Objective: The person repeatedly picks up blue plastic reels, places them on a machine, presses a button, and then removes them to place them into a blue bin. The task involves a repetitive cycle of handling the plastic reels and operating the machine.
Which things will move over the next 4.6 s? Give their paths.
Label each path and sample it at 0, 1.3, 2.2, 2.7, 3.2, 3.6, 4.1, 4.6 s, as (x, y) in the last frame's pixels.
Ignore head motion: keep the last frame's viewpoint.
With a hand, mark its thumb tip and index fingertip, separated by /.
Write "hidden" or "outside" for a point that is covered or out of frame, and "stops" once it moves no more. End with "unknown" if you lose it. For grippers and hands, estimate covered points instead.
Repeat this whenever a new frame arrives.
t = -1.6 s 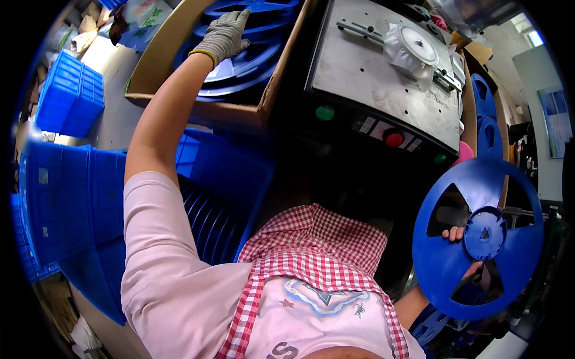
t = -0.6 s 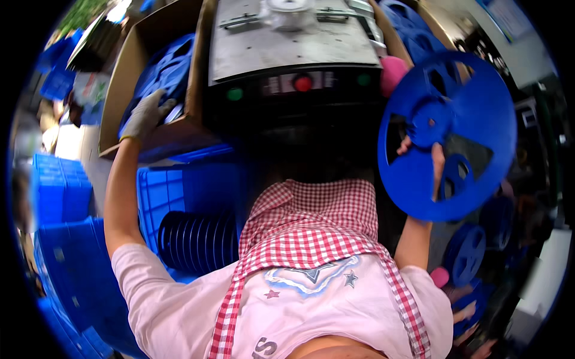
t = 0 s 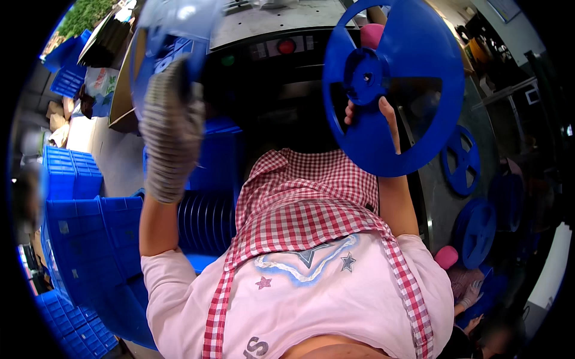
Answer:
blue plastic reel half: (377, 81) (305, 95) (291, 107) (280, 104) outside outside outside outside
blue plastic reel half: (175, 49) (251, 104) (248, 111) (239, 112) (277, 30) outside stops
left hand: (188, 90)/(186, 61) (273, 124)/(265, 92) (283, 122)/(257, 82) (294, 141)/(277, 105) (206, 38)/(217, 18) outside (203, 71)/(162, 46) (192, 92)/(166, 69)
right hand: (384, 99)/(358, 85) (314, 97)/(316, 61) (294, 111)/(295, 75) (293, 117)/(294, 70) (300, 7)/outside outside (370, 19)/outside (398, 9)/outside

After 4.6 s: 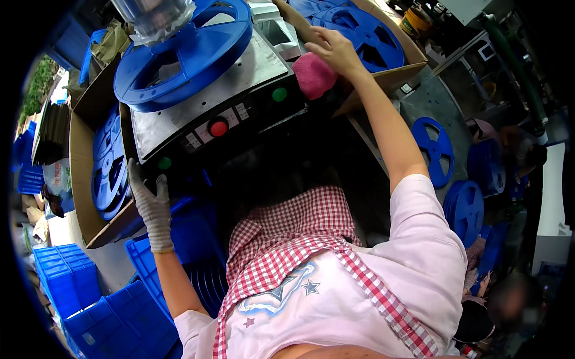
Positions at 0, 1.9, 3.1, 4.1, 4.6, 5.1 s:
blue plastic reel half: (180, 45) (121, 302) (183, 283) (210, 288) (220, 289) (228, 285)
blue plastic reel half: (187, 63) (110, 301) (173, 279) (203, 285) (214, 286) (222, 283)
blue plastic reel half: (364, 38) (326, 140) (201, 196) (181, 281) (156, 237) (179, 256)
left hand: (160, 176)/(134, 159) (105, 310)/(94, 300) (166, 295)/(157, 289) (162, 275)/(158, 271) (225, 281)/(203, 274) (222, 288)/(207, 278)
right hand: (308, 52)/(315, 28) (384, 134)/(352, 126) (250, 169)/(228, 174) (188, 278)/(156, 267) (149, 240)/(119, 214) (170, 255)/(152, 226)

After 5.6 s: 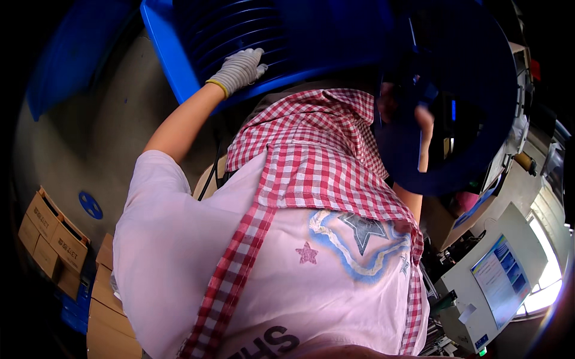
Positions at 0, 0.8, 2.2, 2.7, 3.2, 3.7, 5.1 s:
blue plastic reel half: (436, 90) (453, 198) (406, 266) (423, 239) (404, 264) (435, 249) (445, 244)
blue plastic reel half: hidden hidden hidden (452, 197) (420, 258) (450, 235) (457, 223)
left hand: (265, 63)/(259, 52) (218, 78)/(216, 71) unknown
right hand: (422, 111)/(400, 81) (434, 221)/(429, 182) (396, 272)/(406, 253) (414, 241)/(421, 216) (407, 270)/(421, 241) (424, 249)/(441, 244) (442, 237)/(458, 227)

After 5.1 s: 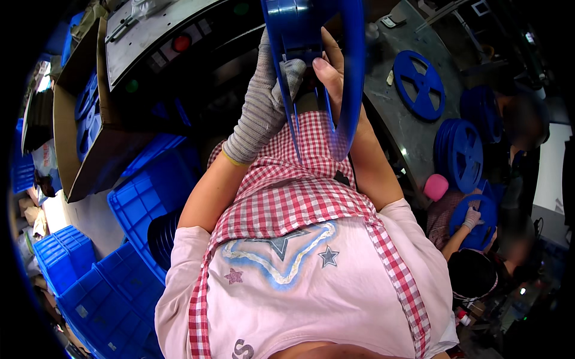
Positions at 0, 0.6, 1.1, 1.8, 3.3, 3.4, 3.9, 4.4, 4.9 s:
blue plastic reel half: (341, 45) (339, 44) (334, 41) (330, 40) (269, 48) (266, 46) (217, 6) outside outside
blue plastic reel half: (283, 49) (283, 51) (279, 52) (274, 53) (219, 68) (216, 67) (221, 39) outside outside
left hand: (303, 70)/(273, 27) (299, 69)/(270, 28) (295, 75)/(259, 28) (282, 77)/(252, 39) (299, 104)/(273, 57) (297, 103)/(273, 57) (165, 64)/(172, 25) (131, 26)/(132, 15) (131, 82)/(105, 71)
right hand: (316, 62)/(316, 26) (310, 63)/(309, 26) (304, 62)/(303, 24) (301, 62)/(300, 24) (292, 66)/(296, 25) (291, 69)/(296, 26) (245, 23)/outside outside outside

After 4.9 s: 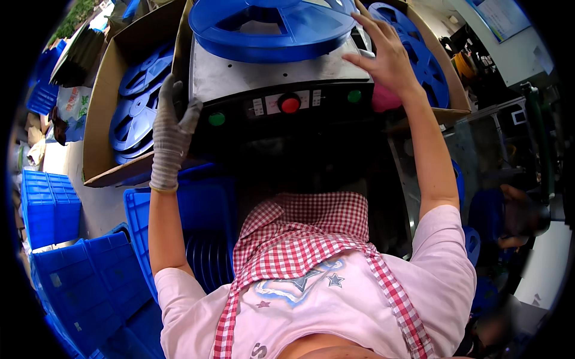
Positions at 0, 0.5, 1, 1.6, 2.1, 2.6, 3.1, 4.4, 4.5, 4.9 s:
blue plastic reel half: (272, 11) (272, 11) (272, 11) (272, 11) (236, 11) (132, 242) (139, 224) (180, 238) stops
blue plastic reel half: (272, 31) (272, 31) (272, 31) (272, 31) (239, 30) (127, 245) (131, 223) (172, 237) stops
blue plastic reel half: (424, 72) (424, 72) (414, 68) (430, 66) (501, 161) (467, 144) (471, 147) (407, 149) (380, 148) (386, 193)
blue plastic reel half: (135, 121) (135, 121) (135, 121) (135, 121) hidden hidden hidden (83, 103) (235, 129) (358, 163)
left hand: (199, 101)/(174, 76) (195, 114)/(175, 89) (196, 158)/(187, 128) (238, 43)/(252, 11) (196, 31)/(197, 24) (105, 259)/(99, 249) (122, 235)/(117, 230) (69, 141)/(62, 86) (181, 157)/(203, 82) (338, 189)/(357, 166)
right hand: (344, 57)/(354, 13) (361, 69)/(371, 43) (428, 85)/(431, 66) (436, 74)/(443, 60) (485, 168)/(485, 152) (461, 162)/(438, 140) (459, 176)/(436, 153) (408, 164)/(379, 156) (383, 157)/(350, 154) (386, 174)/(355, 141)

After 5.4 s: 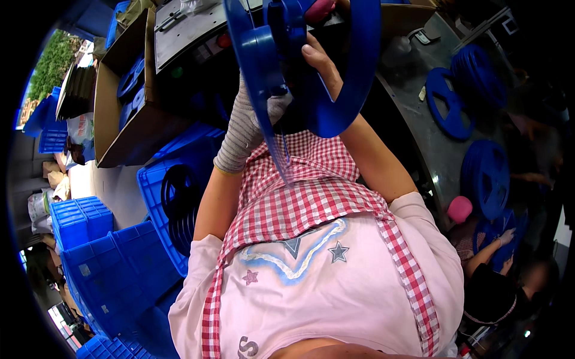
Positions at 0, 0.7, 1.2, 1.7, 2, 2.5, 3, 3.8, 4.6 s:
blue plastic reel half: (314, 40) (283, 70) (248, 56) outside outside outside outside outside (154, 28)
blue plastic reel half: (259, 67) (228, 72) (220, 86) (216, 5) outside outside outside outside (162, 35)
blue plastic reel half: outside outside outside outside outside outside outside hidden (491, 133)
left hand: (288, 96)/(271, 65) (262, 81)/(238, 53) (276, 96)/(255, 60) (153, 39)/(154, 24) (154, 21)/(158, 8) (164, 67)/(137, 56) (166, 99)/(139, 87) (189, 75)/(180, 38) (116, 56)/(115, 49)
right hand: (305, 50)/(294, 28) (281, 71)/(277, 38) (274, 74)/(276, 33) outside outside outside outside unknown

